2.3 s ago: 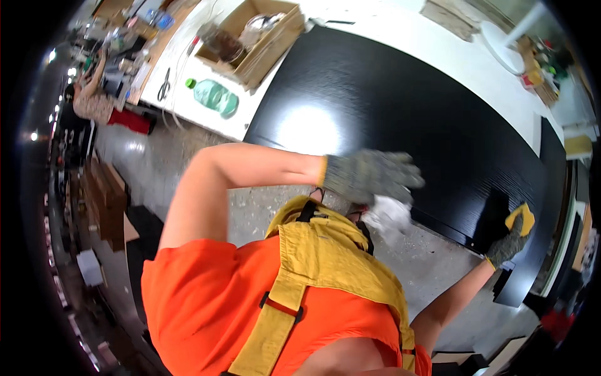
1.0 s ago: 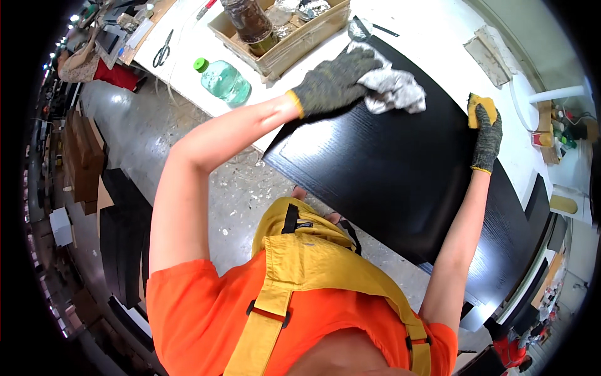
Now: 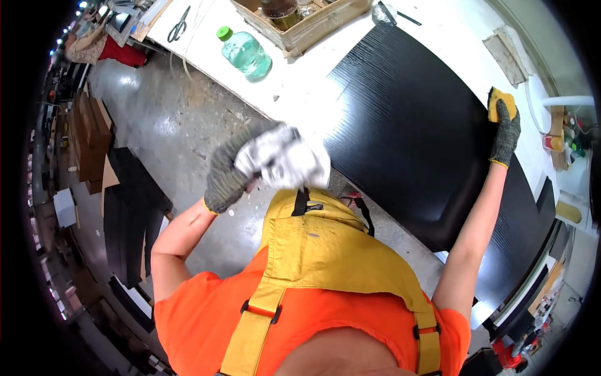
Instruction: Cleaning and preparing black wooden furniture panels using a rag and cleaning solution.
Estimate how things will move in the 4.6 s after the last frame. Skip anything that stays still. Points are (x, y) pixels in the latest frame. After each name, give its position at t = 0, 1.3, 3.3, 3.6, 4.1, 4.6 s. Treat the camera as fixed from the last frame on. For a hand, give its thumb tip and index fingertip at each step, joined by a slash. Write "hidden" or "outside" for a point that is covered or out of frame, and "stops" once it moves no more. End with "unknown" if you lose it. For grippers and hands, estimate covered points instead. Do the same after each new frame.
crumpled grey-white rag: (286, 158) (414, 40) (400, 33) (458, 186) (336, 60) (374, 110)
yellow sponge with black stain: (501, 104) (517, 249) (514, 274) (516, 277) (517, 276) (518, 235)
left hand: (278, 167)/(288, 134) (396, 39)/(402, 25) (392, 44)/(394, 34) (425, 182)/(444, 163) (311, 78)/(305, 53) (342, 125)/(362, 96)
right hand: (499, 98)/(503, 98) (513, 244)/(521, 247) (518, 273)/(518, 272) (519, 275)/(520, 270) (520, 274)/(520, 270) (520, 234)/(523, 226)

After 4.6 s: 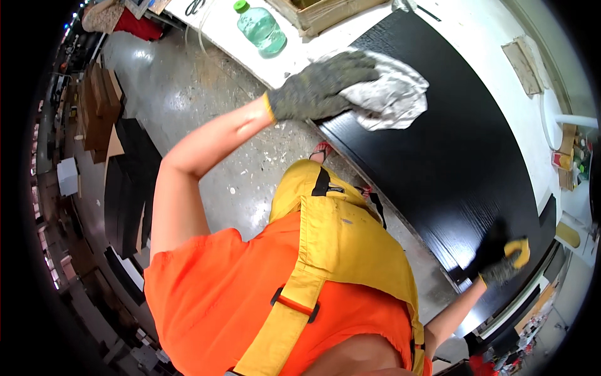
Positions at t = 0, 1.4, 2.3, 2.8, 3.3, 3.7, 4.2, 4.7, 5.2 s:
crumpled grey-white rag: (390, 92) (342, 121) (313, 119) (279, 124) (309, 120) (317, 120) (351, 96) (282, 122) (403, 76)
yellow sponge with black stain: (517, 251) (471, 142) (467, 140) (466, 141) (465, 142) (465, 142) (465, 141) (462, 141) (459, 142)
left hand: (356, 104)/(379, 76) (313, 127)/(331, 106) (295, 115)/(311, 93) (266, 130)/(282, 109) (294, 122)/(310, 104) (312, 108)/(320, 90) (359, 67)/(360, 51) (268, 120)/(277, 95) (400, 83)/(418, 53)
right hand: (519, 250)/(523, 242) (472, 147)/(486, 128) (468, 146)/(479, 124) (466, 147)/(477, 124) (465, 147)/(476, 123) (462, 147)/(478, 125) (461, 145)/(475, 120) (459, 146)/(474, 121) (456, 148)/(472, 121)

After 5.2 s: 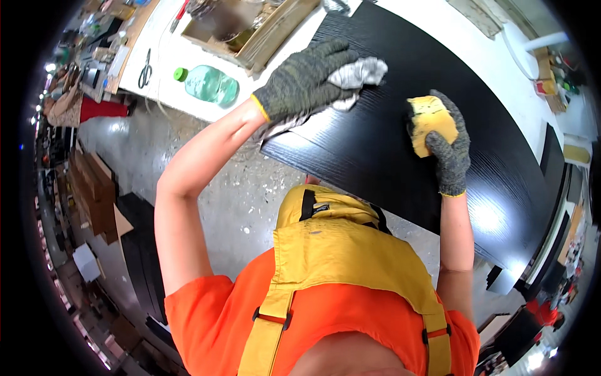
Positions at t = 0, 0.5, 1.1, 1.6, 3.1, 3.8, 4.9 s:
crumpled grey-white rag: (352, 80) (410, 71) (449, 138) (340, 70) (539, 203) (526, 224) (534, 214)
yellow sponge with black stain: (430, 124) (465, 122) (530, 247) (526, 239) (425, 347) (456, 326) (491, 292)
long black wood-grain panel: (423, 136) (469, 165) (486, 178) (488, 185) (489, 254) (508, 233) (520, 206)
left hand: (351, 88)/(358, 50) (389, 71)/(414, 53) (448, 145)/(455, 118) (367, 44)/(370, 24) (549, 213)/(549, 199) (525, 226)/(529, 222) (532, 217)/(534, 209)
right hand: (427, 133)/(436, 96) (470, 134)/(470, 112) (532, 250)/(533, 246) (529, 241)/(529, 242) (429, 353)/(427, 348) (459, 330)/(459, 326) (495, 295)/(493, 292)

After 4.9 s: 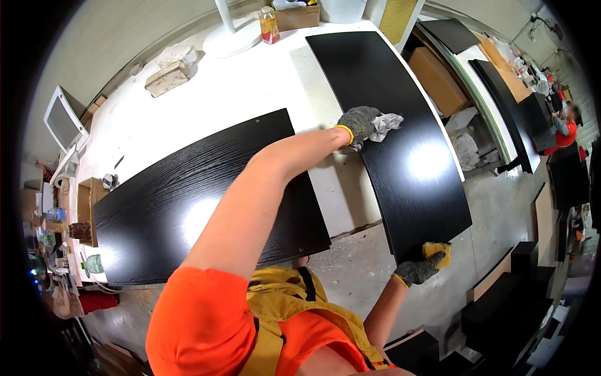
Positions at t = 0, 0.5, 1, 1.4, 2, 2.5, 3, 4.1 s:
crumpled grey-white rag: (383, 126) (284, 155) (273, 149) (268, 150) (268, 149) (271, 150) (269, 151) (278, 148)
yellow sponge with black stain: (437, 253) (447, 214) (370, 57) (324, 29) (328, 30) (333, 30) (293, 44) (387, 107)
long black wood-grain panel: (399, 132) (389, 117) stops
left hand: (381, 132)/(380, 122) (286, 137)/(288, 112) (264, 136)/(251, 117) (258, 139)/(244, 122) (259, 148)/(247, 129) (259, 152)/(248, 131) (262, 149)/(247, 127) (269, 139)/(258, 118)
right hand: (444, 253)/(445, 248) (455, 217)/(456, 203) (367, 55)/(380, 47) (322, 31)/(327, 20) (324, 32)/(325, 24) (329, 31)/(331, 24) (296, 43)/(300, 38) (396, 99)/(386, 96)

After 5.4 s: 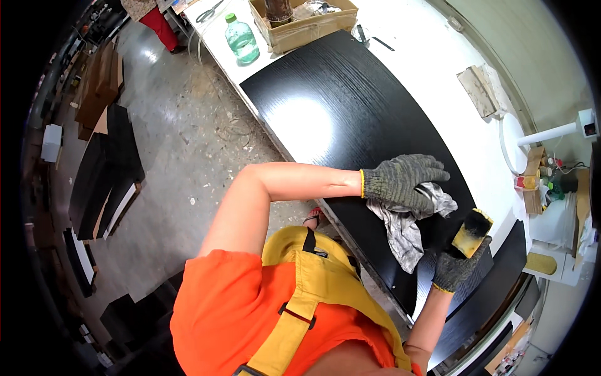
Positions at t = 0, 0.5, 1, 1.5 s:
crumpled grey-white rag: (408, 221) (411, 234) (392, 197) (392, 173)
yellow sponge with black stain: (471, 232) (441, 169) (249, 49) (298, 62)
left hand: (426, 211)/(443, 175) (440, 204)/(428, 160) (240, 56)/(242, 48) (286, 65)/(279, 59)
right hand: (484, 240)/(478, 221) (451, 184)/(444, 163) (381, 214)/(407, 184) (389, 179)/(412, 164)

